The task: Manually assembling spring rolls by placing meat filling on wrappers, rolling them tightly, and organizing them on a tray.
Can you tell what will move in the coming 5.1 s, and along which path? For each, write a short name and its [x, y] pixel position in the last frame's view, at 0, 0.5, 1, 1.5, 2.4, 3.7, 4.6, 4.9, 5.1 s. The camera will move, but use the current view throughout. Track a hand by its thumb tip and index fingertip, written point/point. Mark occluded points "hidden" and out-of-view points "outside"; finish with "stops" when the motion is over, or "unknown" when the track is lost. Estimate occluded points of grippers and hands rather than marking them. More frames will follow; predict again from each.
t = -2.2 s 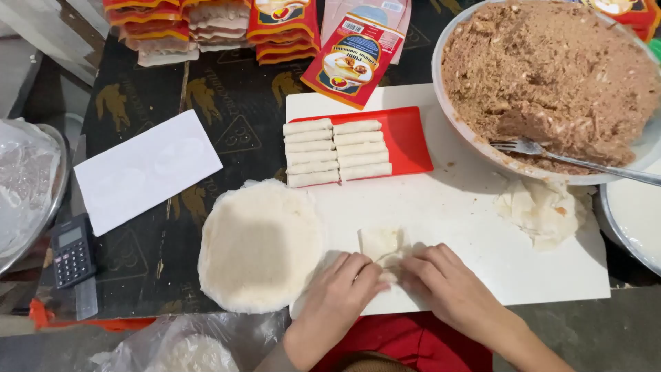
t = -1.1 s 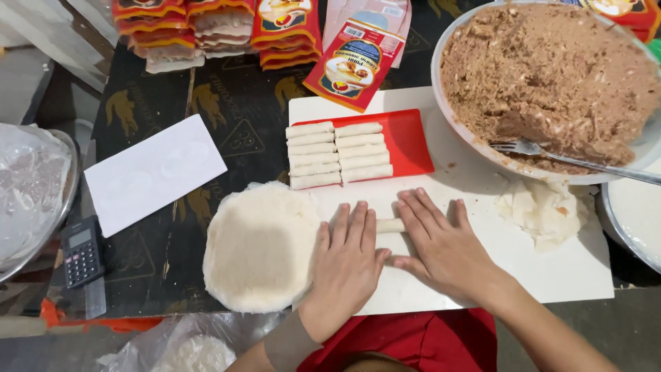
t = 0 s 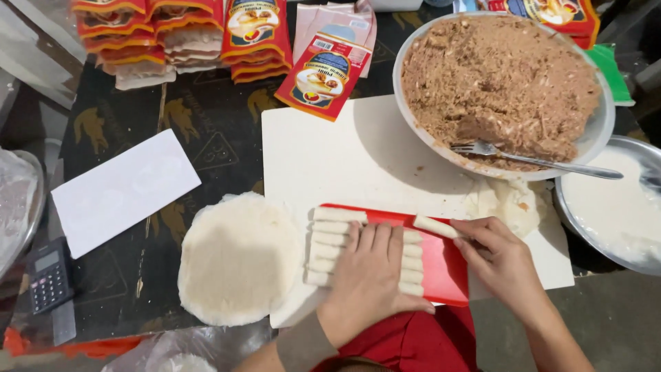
single spring roll: [438, 227] [395, 230] [389, 230] [386, 219] [386, 219] [386, 219] hidden hidden hidden
red plastic tray: [393, 256] [384, 261] [387, 249] [387, 249] [387, 249] [387, 249] [413, 251] [399, 273] [391, 281]
batch of spring rolls: [362, 251] [370, 264] [367, 261] [357, 249] [357, 249] [357, 249] [377, 247] [365, 270] [356, 278]
red printed plastic pouch: [323, 76] [323, 76] [323, 76] [322, 73] [366, 343] [174, 193] [257, 240] [253, 254] [241, 248]
left hand: [437, 315]/[397, 226] [357, 280]/[341, 214] [358, 266]/[340, 208] [290, 88]/[270, 98] [371, 344]/[332, 314] [119, 229]/[130, 227] [295, 242]/[301, 236] [310, 246]/[309, 235] [315, 238]/[310, 229]
right hand: [459, 242]/[452, 222] [434, 240]/[423, 226] [363, 318]/[371, 228] [340, 292]/[341, 223] [389, 334]/[393, 320] [347, 315]/[324, 230] [372, 293]/[372, 220] [374, 312]/[361, 236] [366, 316]/[349, 245]

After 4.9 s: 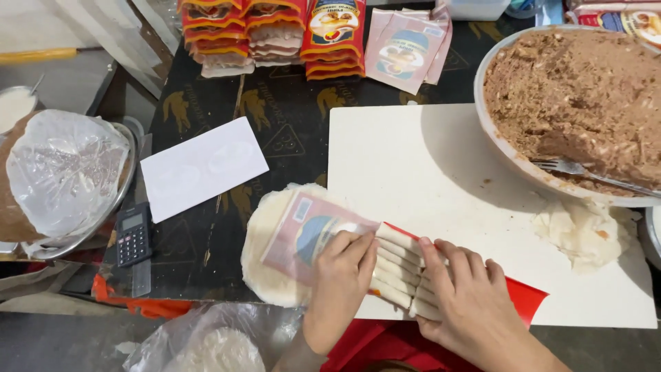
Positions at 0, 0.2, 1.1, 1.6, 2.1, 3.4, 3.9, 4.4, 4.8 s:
single spring roll: hidden hidden hidden [401, 227] [445, 216] hidden hidden hidden hidden
red plastic tray: [460, 283] [451, 290] [402, 269] [386, 263] [410, 242] [473, 196] [473, 236] [556, 229] [438, 258]
batch of spring rolls: [419, 276] [409, 282] [368, 260] [350, 241] [386, 215] [444, 240] [482, 256] [370, 108] hidden
red printed plastic pouch: [322, 242] [315, 235] [306, 233] [315, 215] [383, 215] [446, 236] [485, 255] [374, 95] [337, 2]
left hand: [375, 243]/[375, 231] [382, 235]/[380, 225] [318, 272]/[366, 210] [317, 272]/[387, 222] [359, 261]/[399, 226] [417, 234]/[445, 217] [463, 258]/[456, 254] [381, 48]/[385, 45] [329, 42]/[333, 47]
right hand: [424, 319]/[424, 241] [415, 322]/[410, 248] [359, 315]/[381, 216] [425, 285]/[415, 258] [448, 272]/[443, 249] [468, 251]/[470, 220] [537, 235]/[529, 203] [648, 235]/[660, 217] [467, 317]/[453, 285]

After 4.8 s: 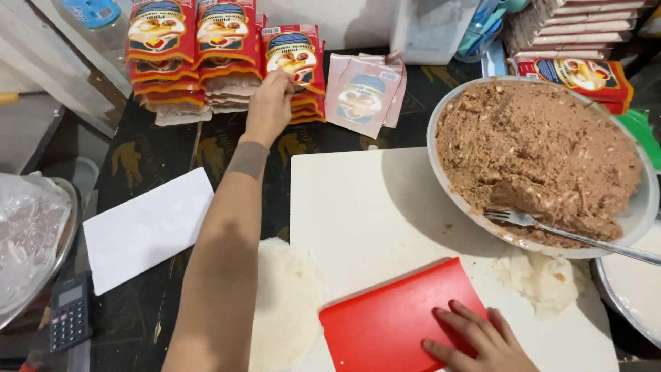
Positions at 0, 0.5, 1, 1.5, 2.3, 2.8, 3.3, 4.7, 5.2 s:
red plastic tray: [405, 322] [370, 213] [335, 193] stops
red printed plastic pouch: [291, 58] [294, 71] stops
stack of round wrappers: [271, 308] [271, 308] [268, 309] [336, 323] [240, 311] stops
single thin wrapper: hidden hidden hidden [393, 338] [362, 319] [379, 328] [378, 347] [383, 352] [383, 352]
metal fork: [570, 236] [570, 236] [570, 236] [570, 236] [570, 236] [570, 236] [570, 236] [570, 236] [585, 232]
left hand: [287, 94]/[291, 98] [302, 275]/[308, 271] outside/[325, 360] [298, 333]/[301, 305] [367, 371]/[345, 334] [365, 369]/[381, 345] outside outside [387, 370]/outside
right hand: outside/[424, 345] [397, 256]/[385, 239] [306, 338]/[302, 332] [424, 333]/[428, 333] [558, 312]/[554, 296] unknown

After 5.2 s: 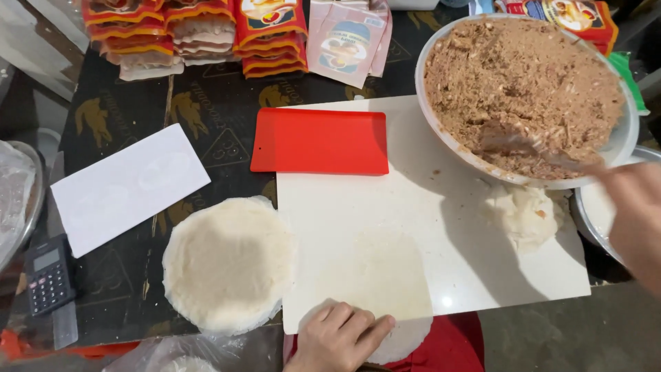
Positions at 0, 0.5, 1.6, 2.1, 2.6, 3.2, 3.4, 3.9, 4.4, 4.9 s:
metal fork: [573, 162] [607, 62] hidden [542, 172] outside [578, 175] [563, 151] [628, 99] [551, 141] [626, 41]
right hand: [612, 205]/[572, 169] [626, 75]/[616, 64] unknown

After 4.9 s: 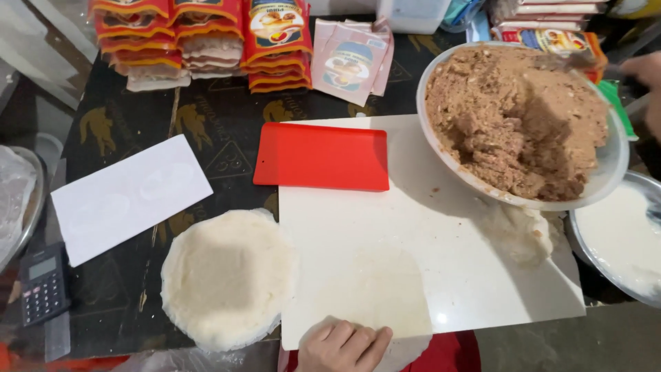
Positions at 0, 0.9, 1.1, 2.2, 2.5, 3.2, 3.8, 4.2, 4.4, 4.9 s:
metal fork: [609, 70] [556, 73] [506, 123] [541, 56] [513, 55] [511, 141] [527, 31] [493, 40] [486, 42] [478, 73]
left hand: [375, 323]/[384, 335] [378, 324]/[387, 332] [374, 324]/[385, 335] [371, 328]/[362, 344] [367, 333]/[362, 345] [372, 322]/[379, 329] [375, 334]/[369, 342] [379, 330]/[370, 334] [373, 333]/[366, 339] [374, 325]/[378, 331]
right hand: [619, 96]/[611, 89] [574, 87]/[547, 77] [554, 136]/[520, 119] [556, 52]/[547, 50] [534, 55]/[523, 49] [542, 142]/[508, 134] [565, 32]/[549, 24] [531, 37]/[516, 38] [528, 34]/[514, 39] [515, 51]/[489, 63]

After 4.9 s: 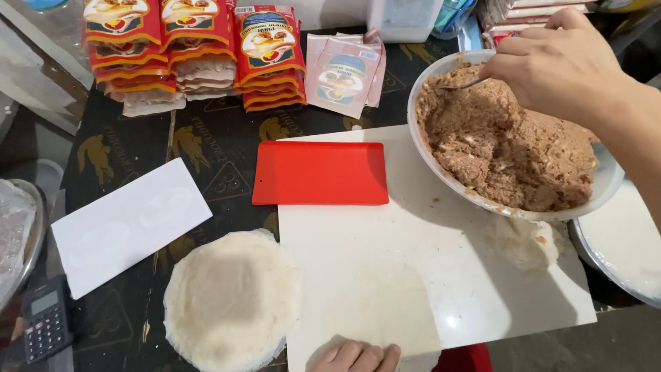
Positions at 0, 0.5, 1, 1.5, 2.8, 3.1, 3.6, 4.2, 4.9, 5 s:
single thin wrapper: [378, 323] [378, 323] [378, 323] [378, 323] [378, 323] [378, 323] [378, 323] [385, 297] [375, 306] [374, 306]
metal fork: [477, 82] [524, 124] [620, 158] [519, 206] [427, 341] [448, 330] [420, 339] [551, 205] stops
portion of meat filling: hidden hidden hidden hidden [386, 344] [381, 344] [380, 341] [385, 322] hidden hidden
left hand: [385, 343]/[389, 349] [388, 346]/[393, 352] [382, 341]/[396, 350] [384, 343]/[396, 351] [338, 344]/[367, 328] [379, 357]/[383, 358] [383, 363]/[379, 371] [377, 296]/[371, 280] [357, 353]/[343, 324] [342, 354]/[331, 340]
right hand: [514, 59]/[488, 71] [548, 112]/[532, 116] [642, 213]/[631, 184] [575, 236]/[540, 215] [472, 361]/[420, 332] [527, 355]/[465, 323] [502, 367]/[433, 332] [506, 248]/[485, 222] [399, 351]/[371, 329] [380, 354]/[358, 331]

